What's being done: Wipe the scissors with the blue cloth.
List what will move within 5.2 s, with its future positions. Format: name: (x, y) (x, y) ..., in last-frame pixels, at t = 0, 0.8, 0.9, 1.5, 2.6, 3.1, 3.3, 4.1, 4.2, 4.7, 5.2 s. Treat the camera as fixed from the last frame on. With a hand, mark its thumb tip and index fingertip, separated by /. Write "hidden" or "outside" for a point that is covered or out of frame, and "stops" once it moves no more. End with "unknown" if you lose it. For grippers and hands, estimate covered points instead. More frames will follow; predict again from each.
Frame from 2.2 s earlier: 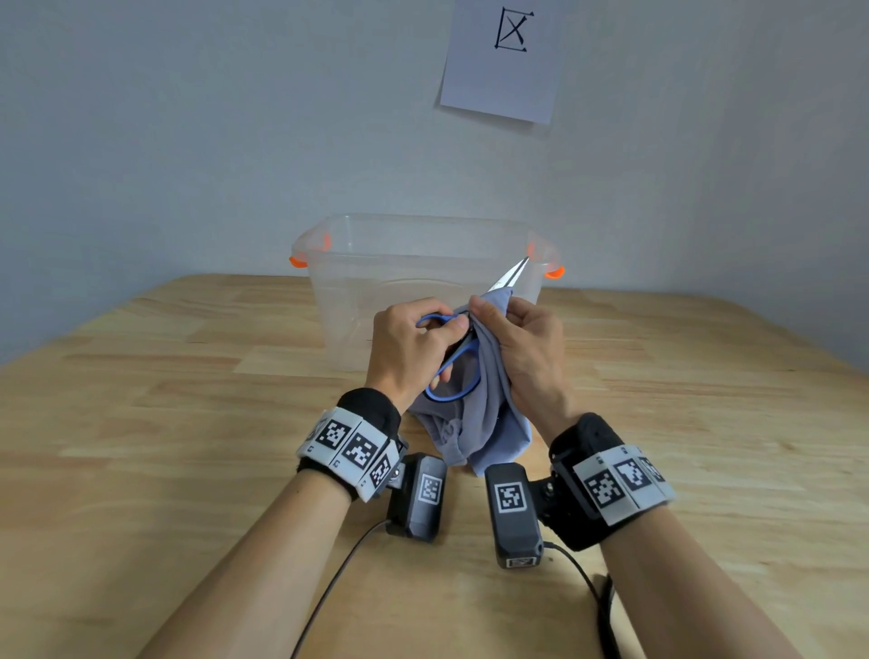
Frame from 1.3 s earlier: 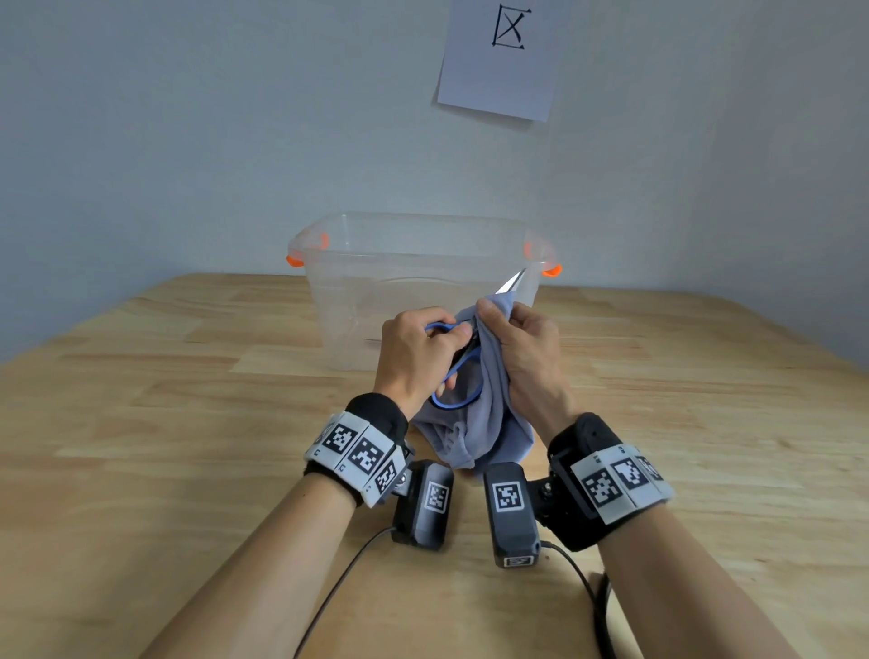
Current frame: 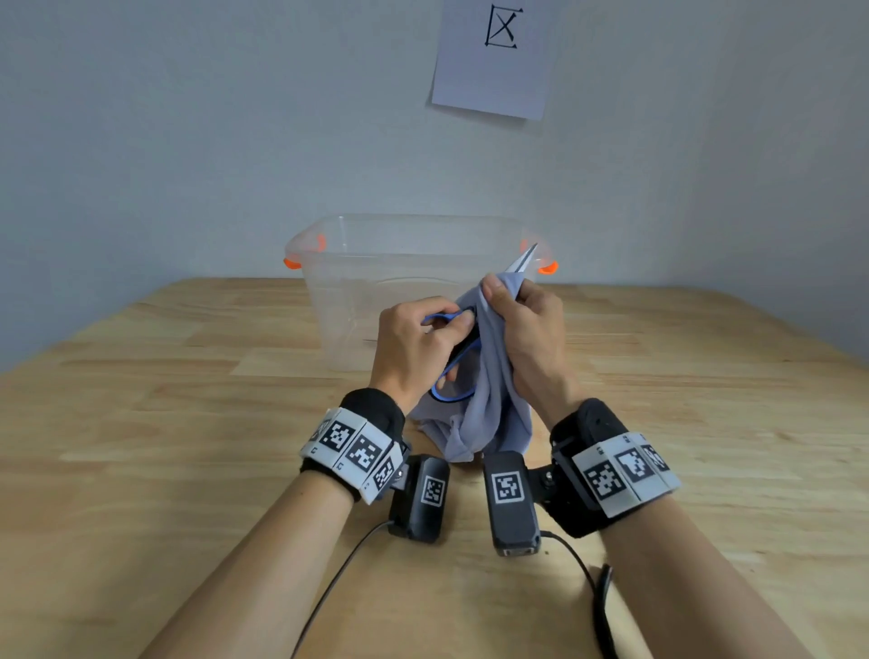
blue-handled scissors: (471, 332) (461, 315) (463, 319) (469, 329) (462, 336) (462, 343) (460, 343) (465, 347) (466, 348) (455, 344) (465, 349)
pale blue cloth: (487, 383) (488, 389) (489, 388) (494, 389) (489, 395) (488, 395) (488, 396) (489, 396) (490, 395) (481, 401) (491, 396)
left hand: (464, 312)/(464, 334) (448, 304)/(448, 329) (451, 307)/(449, 329) (461, 316)/(459, 337) (463, 323)/(449, 349) (464, 330)/(445, 351) (462, 330)/(439, 353) (470, 335)/(442, 356) (469, 337)/(442, 359) (459, 331)/(437, 357) (470, 338)/(435, 362)
right hand: (486, 280)/(478, 305) (495, 294)/(476, 297) (490, 295)/(475, 299) (498, 285)/(494, 299) (482, 290)/(479, 313) (490, 283)/(494, 328) (485, 289)/(484, 331) (500, 287)/(528, 337) (504, 286)/(530, 339) (478, 296)/(495, 339) (506, 289)/(531, 335)

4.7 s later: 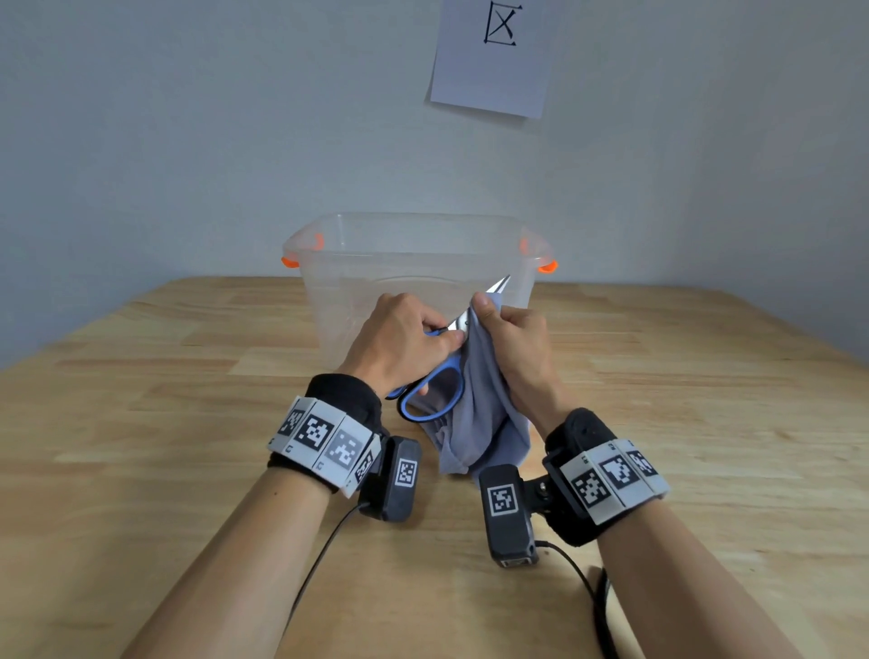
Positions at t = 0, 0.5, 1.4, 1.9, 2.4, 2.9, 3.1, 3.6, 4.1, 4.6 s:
pale blue cloth: (481, 401) (491, 396) (491, 396) (485, 398) (498, 394) (497, 393) (499, 394) (507, 385) (497, 394) (489, 391)
left hand: (459, 330)/(437, 357) (470, 338)/(435, 362) (469, 337)/(437, 361) (461, 338)/(437, 363) (470, 344)/(437, 369) (469, 342)/(443, 368) (472, 344)/(446, 369) (470, 338)/(446, 364) (453, 324)/(434, 346) (453, 325)/(432, 344)
right hand: (478, 295)/(494, 339) (506, 288)/(531, 334) (504, 286)/(529, 334) (493, 290)/(518, 340) (516, 285)/(536, 337) (514, 285)/(536, 335) (520, 286)/(536, 336) (548, 290)/(550, 335) (498, 303)/(492, 308) (476, 303)/(471, 318)

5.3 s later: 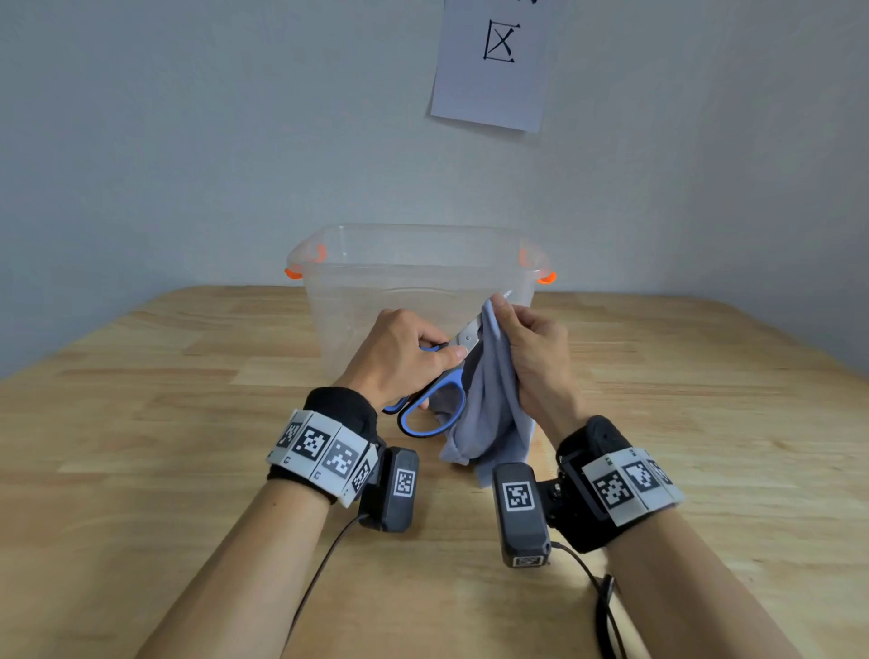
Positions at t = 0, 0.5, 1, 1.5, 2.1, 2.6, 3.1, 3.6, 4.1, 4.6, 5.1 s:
right hand: (495, 294)/(484, 328) (514, 293)/(502, 338) (516, 292)/(519, 352) (535, 294)/(527, 346) (489, 309)/(479, 334) (509, 310)/(500, 324) (470, 325)/(458, 347) (492, 308)/(486, 350) (482, 312)/(494, 356) (506, 318)/(502, 354) (484, 323)/(473, 332)

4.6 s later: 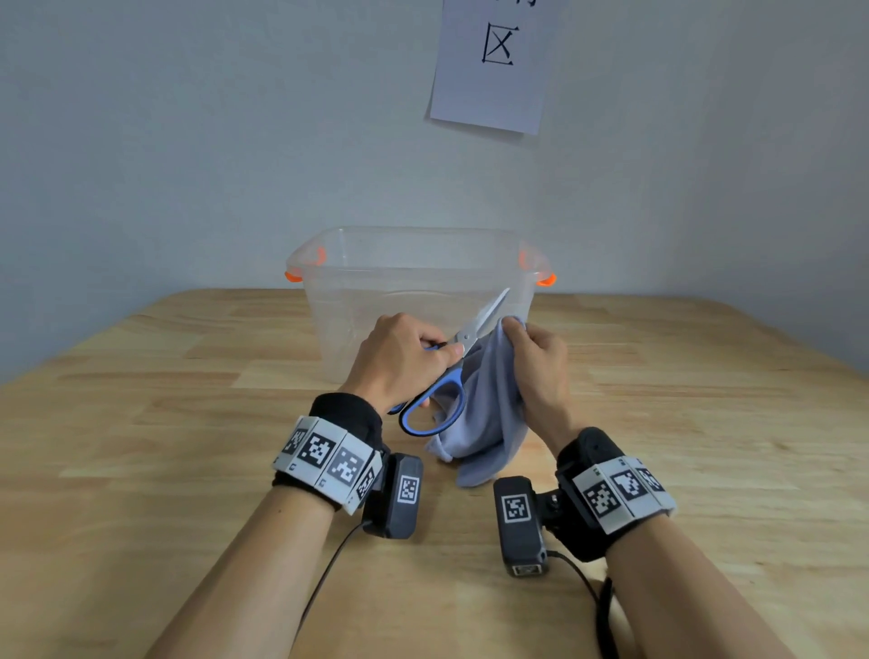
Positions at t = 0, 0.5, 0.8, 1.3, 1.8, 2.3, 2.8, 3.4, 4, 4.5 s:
blue-handled scissors: (456, 356) (455, 353) (457, 356) (458, 363) (464, 371) (453, 345) (453, 318) (447, 293) (464, 307) (430, 295)
pale blue cloth: (486, 405) (485, 412) (485, 413) (490, 407) (498, 403) (492, 419) (487, 429) (482, 430) (479, 439) (474, 439)
left hand: (459, 341)/(438, 366) (460, 337)/(447, 360) (462, 344)/(439, 370) (469, 347)/(439, 369) (469, 359)/(440, 384) (456, 330)/(435, 357) (450, 302)/(437, 338) (446, 279)/(444, 313) (450, 280)/(459, 322) (450, 280)/(455, 307)
right hand: (506, 321)/(502, 356) (484, 326)/(473, 335) (478, 329)/(470, 338) (496, 319)/(487, 333) (516, 315)/(507, 325) (493, 324)/(482, 358) (465, 338)/(448, 367) (470, 340)/(442, 332) (440, 354)/(431, 364) (452, 339)/(455, 346)

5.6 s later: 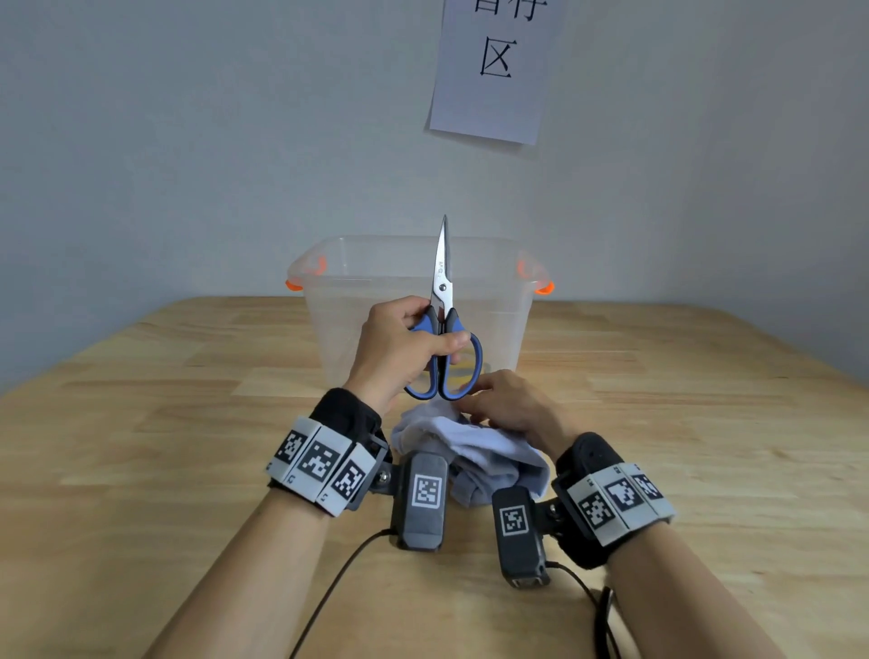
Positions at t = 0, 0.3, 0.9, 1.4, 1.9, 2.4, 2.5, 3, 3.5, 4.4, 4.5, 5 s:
blue-handled scissors: (443, 310) (443, 312) (451, 313) (454, 322) (451, 329) (448, 342) stops
pale blue cloth: (474, 451) (475, 442) (481, 421) (476, 419) (473, 430) (470, 435) (469, 436) (466, 434) (471, 425) stops
left hand: (463, 339)/(444, 330) (461, 336)/(444, 332) (470, 334)/(448, 321) (453, 301)/(454, 325) (433, 272)/(442, 336) (446, 290)/(411, 358) (449, 294)/(412, 357) (453, 295)/(404, 354) (448, 293)/(412, 356) (450, 296)/(405, 350) (450, 296)/(405, 351) (441, 295)/(399, 351)
right hand: (451, 399)/(455, 409) (468, 366)/(473, 375) (488, 310)/(496, 324) (486, 296)/(468, 312) (462, 325)/(456, 330) (447, 335)/(453, 363) (446, 335)/(453, 362) (447, 317)/(472, 373) (476, 313)/(456, 329) (451, 333)/(453, 353) (455, 328)/(452, 346) (472, 322)/(497, 359)

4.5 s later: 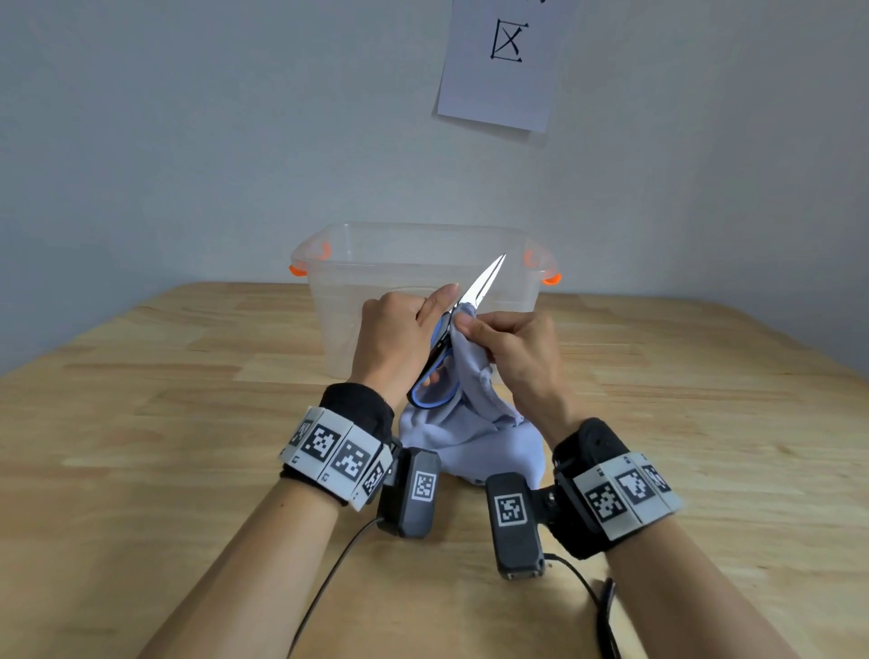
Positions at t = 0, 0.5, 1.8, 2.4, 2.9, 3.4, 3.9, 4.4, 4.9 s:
left hand: (457, 283)/(410, 338) (448, 282)/(404, 338) (438, 272)/(404, 339) (449, 283)/(408, 338) (441, 275)/(407, 341) (452, 284)/(410, 340) (448, 286)/(421, 346) (433, 285)/(410, 342) (439, 290)/(417, 346)
right hand: (462, 317)/(458, 335) (478, 311)/(503, 348) (479, 316)/(469, 343) (452, 315)/(466, 354) (476, 318)/(465, 333) (461, 320)/(463, 352) (471, 304)/(474, 347) (472, 313)/(454, 321) (485, 303)/(480, 331)

